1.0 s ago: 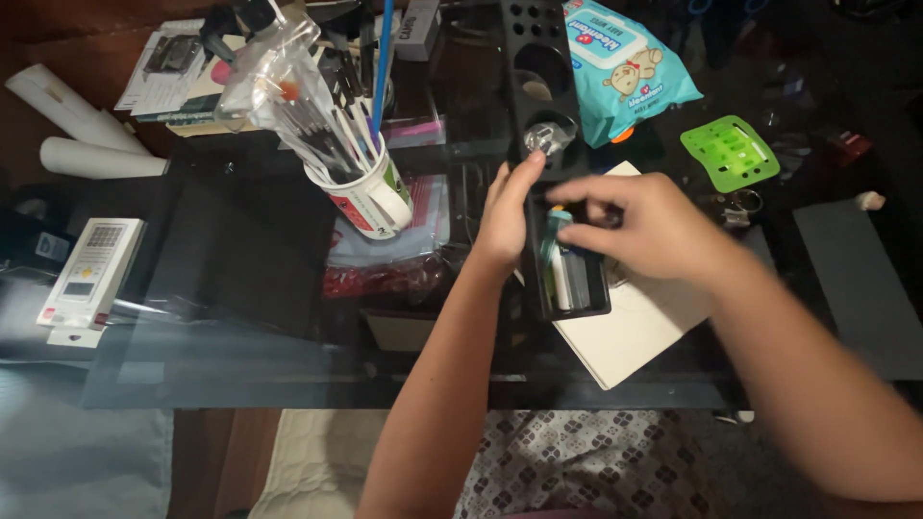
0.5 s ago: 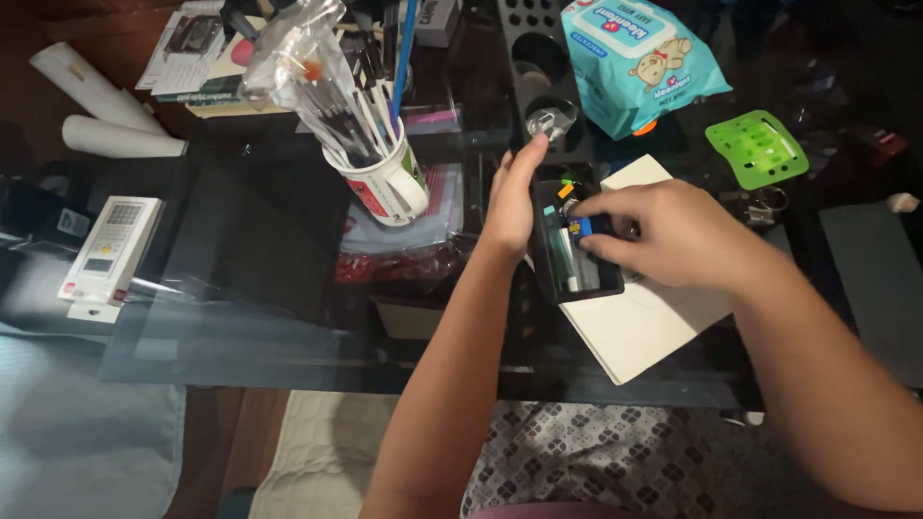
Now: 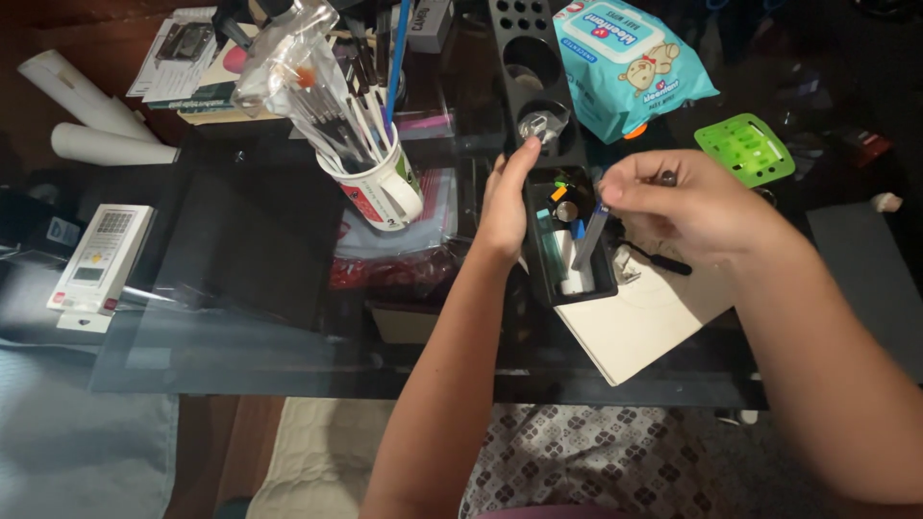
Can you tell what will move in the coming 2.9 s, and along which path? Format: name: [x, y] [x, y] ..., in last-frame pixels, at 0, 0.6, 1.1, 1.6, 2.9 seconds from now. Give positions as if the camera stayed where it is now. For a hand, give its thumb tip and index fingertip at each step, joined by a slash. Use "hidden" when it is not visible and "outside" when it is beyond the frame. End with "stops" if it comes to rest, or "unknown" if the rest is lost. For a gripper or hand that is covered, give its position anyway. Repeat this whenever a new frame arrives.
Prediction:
long black desk organizer tray: [548, 154] [536, 160] [504, 175] [491, 177] [489, 186]
slim clear case with blue cap: [590, 236] [564, 232] [578, 218] [578, 218] hidden
small clear plastic piece: [626, 265] [626, 265] [634, 267] [725, 207] hidden
left hand: [528, 143]/[541, 143] [514, 141]/[537, 143] [482, 148]/[503, 156] [483, 157]/[466, 175] [604, 196]/[644, 199]
right hand: [612, 192]/[611, 200] [580, 189]/[575, 192] [602, 294]/[635, 237] [710, 219]/[700, 216] [630, 251]/[652, 208]

